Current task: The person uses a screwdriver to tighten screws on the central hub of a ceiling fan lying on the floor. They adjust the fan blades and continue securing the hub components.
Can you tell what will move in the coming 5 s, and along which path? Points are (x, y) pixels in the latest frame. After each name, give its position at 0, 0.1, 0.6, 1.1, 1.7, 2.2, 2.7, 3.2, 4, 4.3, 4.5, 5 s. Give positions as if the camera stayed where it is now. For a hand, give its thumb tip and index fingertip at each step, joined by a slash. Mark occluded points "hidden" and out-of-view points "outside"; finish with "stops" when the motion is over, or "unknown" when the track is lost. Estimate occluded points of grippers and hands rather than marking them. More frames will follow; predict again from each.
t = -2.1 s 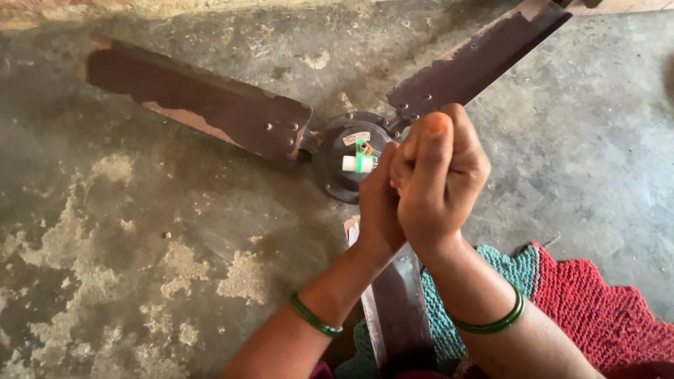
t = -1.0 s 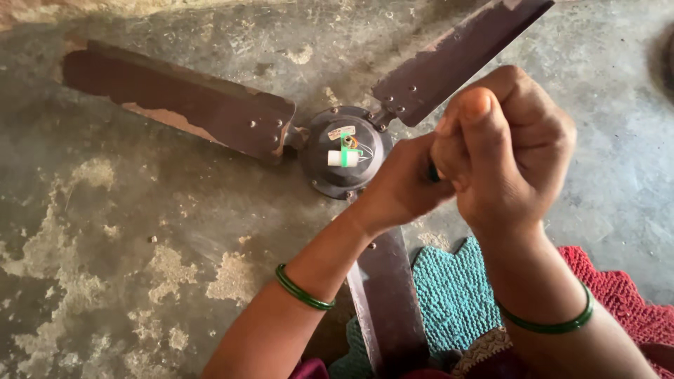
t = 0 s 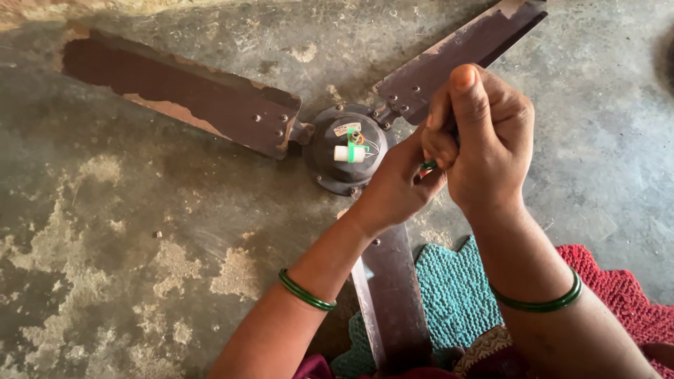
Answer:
screwdriver with green handle and yellow shaft: (429, 165) (427, 165) hidden hidden (428, 170) (439, 149) (445, 164) (429, 154) (440, 157) (445, 158) (465, 159) (435, 153)
left hand: (451, 168)/(451, 144) (451, 167)/(446, 158) (455, 173)/(431, 170) (461, 177)/(441, 123) (440, 173)/(435, 162) (440, 168)/(441, 161) (441, 200)/(445, 191) (442, 159)/(434, 150) (432, 164)/(424, 152) (452, 183)/(446, 165) (452, 195)/(454, 179) (432, 159)/(432, 147)
right hand: (473, 78)/(441, 131) (472, 76)/(441, 129) (432, 86)/(423, 124) (416, 132)/(403, 161) (471, 116)/(437, 154) (455, 93)/(434, 133) (488, 97)/(452, 141) (449, 103)/(429, 144) (407, 102)/(411, 143) (473, 109)/(446, 154) (515, 111)/(472, 151) (411, 128)/(405, 155)

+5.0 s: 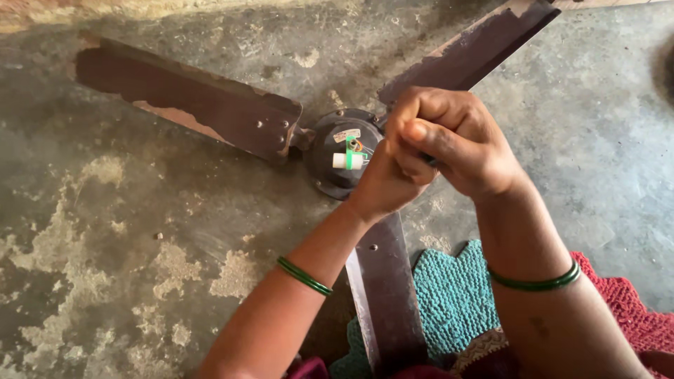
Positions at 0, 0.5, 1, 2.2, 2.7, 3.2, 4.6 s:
screwdriver with green handle and yellow shaft: (429, 159) (463, 158) hidden hidden hidden hidden hidden
left hand: (427, 165)/(427, 153) (464, 192)/(463, 186) (443, 178)/(429, 174) (420, 166)/(411, 157) (411, 164)/(403, 158) (409, 166)/(399, 166) (410, 192)/(402, 165)
right hand: (402, 134)/(398, 161) (528, 99)/(485, 138) (434, 124)/(424, 156) (383, 128)/(389, 166) (374, 131)/(393, 172) (356, 140)/(375, 176) (379, 143)/(372, 179)

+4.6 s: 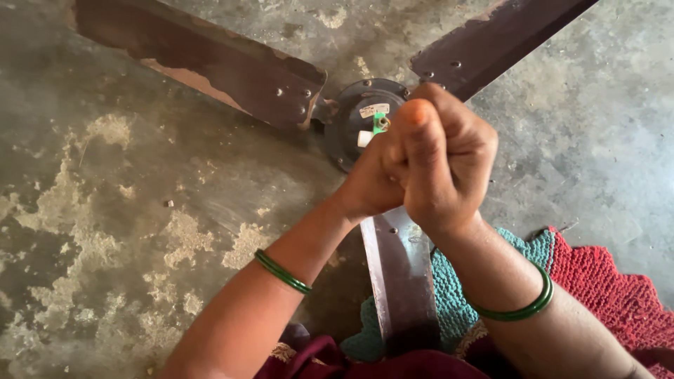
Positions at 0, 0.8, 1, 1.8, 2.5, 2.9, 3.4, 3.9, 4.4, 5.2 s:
screwdriver with green handle and yellow shaft: hidden (429, 152) (425, 151) (423, 149) (418, 150) (463, 119) hidden hidden hidden (392, 67)
left hand: (439, 175)/(433, 145) (468, 161)/(458, 148) (465, 154)/(454, 144) (462, 150)/(453, 140) (458, 143)/(450, 134) (460, 147)/(446, 140) (441, 173)/(438, 159) (441, 177)/(440, 162) (493, 152)/(480, 135) (407, 90)/(413, 51)
right hand: (424, 113)/(406, 156) (476, 83)/(459, 123) (446, 95)/(437, 130) (443, 88)/(435, 121) (432, 92)/(428, 124) (418, 90)/(417, 122) (436, 116)/(417, 144) (443, 109)/(419, 137) (522, 83)/(483, 129) (387, 77)/(394, 32)

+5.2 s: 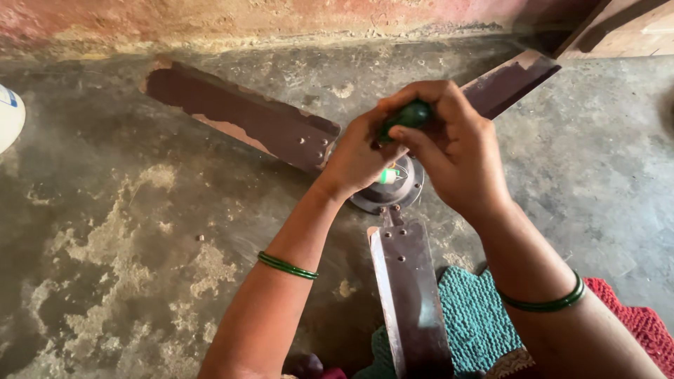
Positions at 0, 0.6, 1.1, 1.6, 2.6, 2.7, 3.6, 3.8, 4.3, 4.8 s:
screwdriver with green handle and yellow shaft: (400, 122) (384, 120) (383, 119) (383, 118) (357, 123) (359, 126) hidden hidden (382, 117) (380, 118)
left hand: (412, 139)/(415, 111) (398, 133)/(398, 110) (397, 132)/(395, 107) (398, 131)/(395, 109) (373, 142)/(368, 124) (377, 149)/(371, 123) (373, 146)/(376, 103) (386, 132)/(388, 114) (416, 123)/(409, 118) (412, 121)/(406, 115)
right hand: (397, 129)/(402, 98) (383, 123)/(375, 98) (380, 118)/(372, 99) (379, 119)/(371, 97) (331, 127)/(328, 121) (315, 124)/(321, 121) (325, 75)/(322, 102) (339, 68)/(335, 93) (389, 42)/(378, 73) (380, 43)/(372, 74)

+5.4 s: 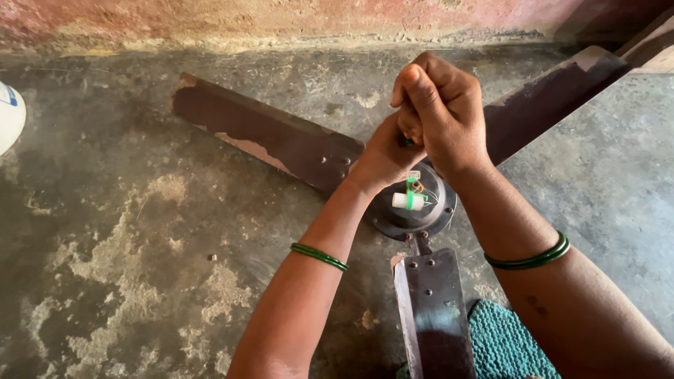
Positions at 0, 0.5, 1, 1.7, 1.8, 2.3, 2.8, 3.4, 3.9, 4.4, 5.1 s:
screwdriver with green handle and yellow shaft: (409, 141) (411, 137) (406, 141) (410, 139) (410, 139) (413, 138) (446, 146) (438, 147) (439, 145) (419, 134) (379, 111)
left hand: (438, 141)/(428, 131) (443, 138)/(431, 131) (433, 141)/(428, 132) (417, 134)/(415, 127) (419, 133)/(418, 122) (433, 144)/(420, 137) (360, 189)/(352, 184) (371, 200)/(369, 194) (371, 198)/(369, 193) (364, 196)/(357, 192) (380, 141)/(359, 111)
right hand: (413, 67)/(404, 100) (421, 62)/(408, 94) (416, 63)/(407, 97) (379, 68)/(377, 101) (392, 64)/(389, 96) (423, 75)/(418, 93) (514, 75)/(484, 122) (495, 76)/(470, 128) (499, 72)/(474, 124) (444, 48)/(434, 91) (365, 14)/(370, 56)

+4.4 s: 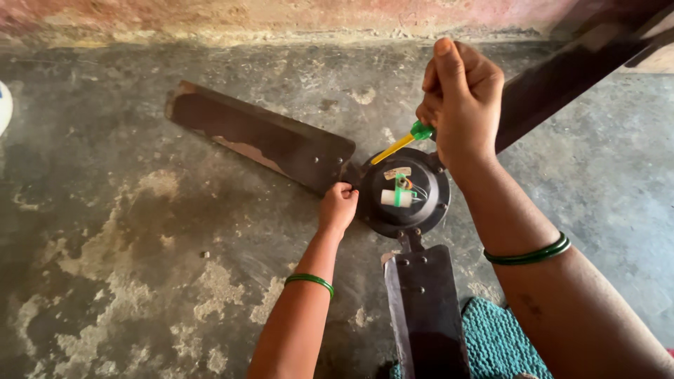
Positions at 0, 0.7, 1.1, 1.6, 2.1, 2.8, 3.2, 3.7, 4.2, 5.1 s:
screwdriver with green handle and yellow shaft: (419, 131) (376, 106) (367, 117) (362, 119) (376, 116) (401, 111) (429, 129) (454, 121) (448, 125) (409, 120)
left hand: (357, 191)/(350, 188) (375, 137)/(354, 105) (393, 106)/(386, 110) (384, 104)/(381, 106) (378, 124)/(374, 137) (366, 183)/(349, 177) (373, 209)/(354, 201) (374, 208)/(354, 199) (373, 207)/(355, 200) (374, 209)/(358, 204)
right hand: (448, 38)/(436, 84) (364, 1)/(368, 46) (323, 48)/(342, 82) (316, 51)/(340, 90) (308, 92)/(343, 121) (415, 34)/(404, 70) (482, 56)/(464, 106) (530, 44)/(501, 97) (522, 51)/(495, 102) (430, 46)/(427, 90)

